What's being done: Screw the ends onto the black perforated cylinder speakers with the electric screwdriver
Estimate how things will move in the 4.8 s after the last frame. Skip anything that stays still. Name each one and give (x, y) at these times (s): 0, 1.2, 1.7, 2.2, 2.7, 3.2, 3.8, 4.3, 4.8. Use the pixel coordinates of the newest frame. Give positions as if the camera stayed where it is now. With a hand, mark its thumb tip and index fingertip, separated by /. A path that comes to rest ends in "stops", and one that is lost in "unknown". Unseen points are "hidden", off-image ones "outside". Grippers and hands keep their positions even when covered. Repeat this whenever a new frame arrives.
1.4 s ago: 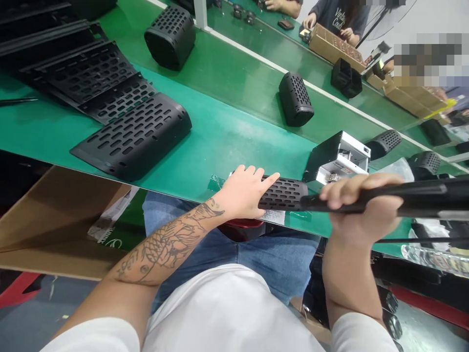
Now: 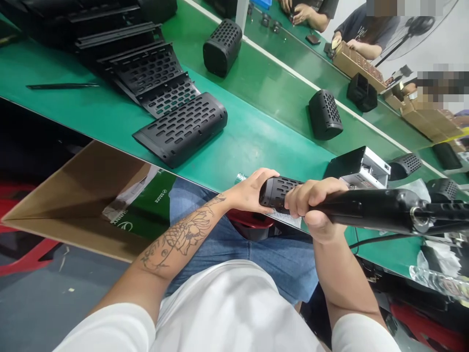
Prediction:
black electric screwdriver: (355, 208) outside outside (449, 214) (444, 207) (468, 259) (427, 289) (426, 236) (408, 214)
black perforated cylinder speaker: (287, 195) (378, 108) (383, 144) stops
black perforated cylinder speaker: (325, 114) (325, 114) (325, 114) (323, 117) (285, 186) (288, 190) (288, 193) stops
left hand: (271, 214)/(279, 178) (356, 118)/(335, 107) (354, 152)/(349, 134) (341, 117)/(323, 101) (259, 195)/(301, 179) (289, 215)/(305, 200) (312, 230)/(309, 237) (276, 202)/(287, 184) (278, 205)/(288, 187)
right hand: (302, 220)/(310, 209) outside/(447, 254) unknown

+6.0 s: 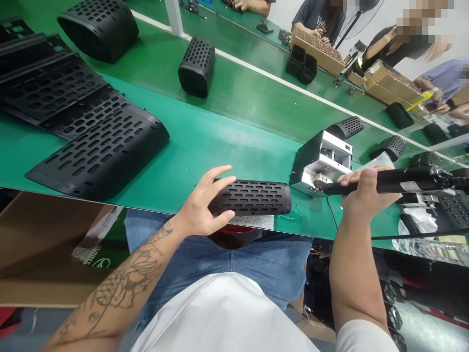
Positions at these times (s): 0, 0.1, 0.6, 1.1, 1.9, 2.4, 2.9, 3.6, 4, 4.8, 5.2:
black electric screwdriver: (385, 182) (388, 188) (331, 219) (307, 223) (381, 176) (351, 243) (269, 222) (261, 221) (393, 177) (395, 240) (367, 221)
left hand: (232, 210)/(235, 179) (231, 215)/(227, 172) (230, 218)/(230, 180) (232, 221)/(231, 183) (234, 218)/(230, 183) (235, 220)/(231, 182) (239, 222)/(236, 184) (237, 218)/(232, 182) (247, 251)/(233, 227) (257, 215)/(269, 184) (259, 215)/(269, 184)
right hand: (370, 165)/(364, 176) (377, 173)/(372, 183) (310, 239)/(290, 215) (263, 235)/(275, 224) (372, 151)/(365, 167) (348, 270)/(324, 236) (203, 242)/(227, 221) (188, 255)/(217, 229) (368, 156)/(363, 168) (359, 253)/(349, 233) (318, 224)/(325, 220)

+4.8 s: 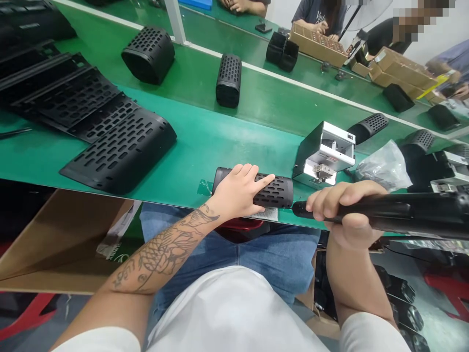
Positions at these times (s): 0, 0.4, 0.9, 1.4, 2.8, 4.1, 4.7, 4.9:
black electric screwdriver: (385, 211) (359, 197) (352, 197) (340, 205) (333, 203) (295, 204) (294, 206) (317, 198)
right hand: (350, 225)/(343, 212) (313, 203)/(321, 202) (308, 205)/(320, 203) (302, 221)/(317, 213) (292, 216)/(300, 207) (256, 237)/(266, 210) (252, 224)/(267, 218) (303, 225)/(293, 198)

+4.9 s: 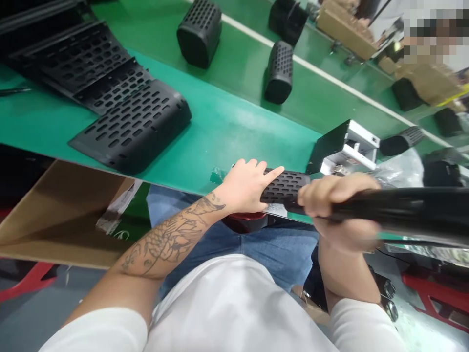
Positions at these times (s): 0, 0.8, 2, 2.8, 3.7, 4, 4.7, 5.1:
black electric screwdriver: (381, 205) (422, 177) (291, 210) (423, 164) (432, 217) (429, 229) (436, 228) (408, 227)
black perforated cylinder speaker: (273, 187) (273, 185) (261, 189) (279, 149) (353, 107) stops
black perforated cylinder speaker: (278, 72) (278, 72) (278, 72) (278, 72) (278, 72) (343, 52) (269, 191) (267, 190)
left hand: (266, 202)/(280, 169) (244, 201)/(243, 156) (255, 204)/(256, 168) (252, 173)/(239, 139) (308, 103)/(297, 76) (291, 90)/(274, 70) (230, 205)/(251, 176) (232, 206)/(254, 175)
right hand: (363, 233)/(341, 201) (440, 173)/(408, 168) (266, 245)/(251, 202) (425, 153)/(405, 152) (464, 241)/(422, 205) (463, 259)/(417, 215) outside/(393, 201) (434, 265)/(365, 209)

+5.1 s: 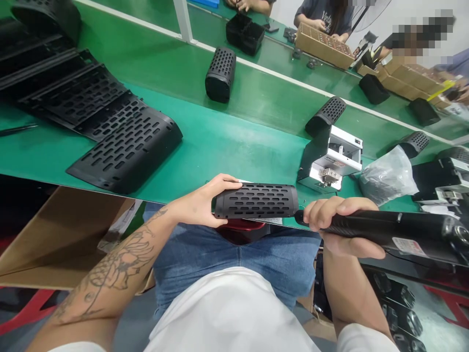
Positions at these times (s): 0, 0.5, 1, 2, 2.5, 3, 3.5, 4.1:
black electric screwdriver: (377, 227) (363, 227) (351, 233) (393, 197) (329, 211) (323, 217) (374, 207) (405, 179)
black perforated cylinder speaker: (255, 200) (257, 202) (258, 202) (263, 197) stops
left hand: (225, 219)/(243, 186) (226, 220)/(244, 187) (227, 221)/(245, 186) (237, 216)/(238, 178) (240, 218)/(240, 180) stops
right hand: (403, 264)/(340, 212) (390, 278)/(326, 214) (372, 281)/(323, 219) (441, 214)/(391, 177) (335, 243)/(300, 198) (321, 256)/(284, 209) (365, 231)/(334, 187) (421, 174)/(388, 166)

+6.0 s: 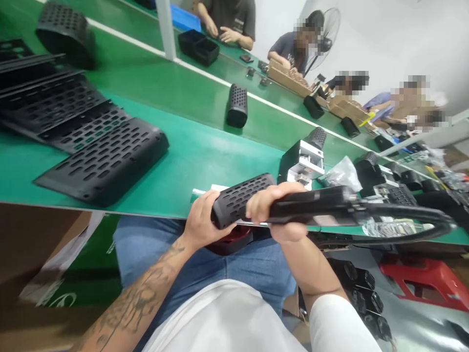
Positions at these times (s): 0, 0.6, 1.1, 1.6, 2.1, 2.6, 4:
black electric screwdriver: (308, 205) (348, 169) (350, 197) (329, 197) (329, 198) (341, 172) (315, 191)
left hand: (233, 219)/(222, 193) (254, 228)/(274, 212) (258, 214)/(265, 185) (261, 212)/(267, 184) (263, 213)/(267, 184) (255, 214)/(262, 183) (248, 214)/(256, 183)
right hand: (283, 238)/(264, 195) (342, 164)/(332, 166) (359, 212)/(335, 187) (313, 209)/(304, 197) (320, 208)/(308, 195) (336, 163)/(330, 168) (308, 205)/(292, 184)

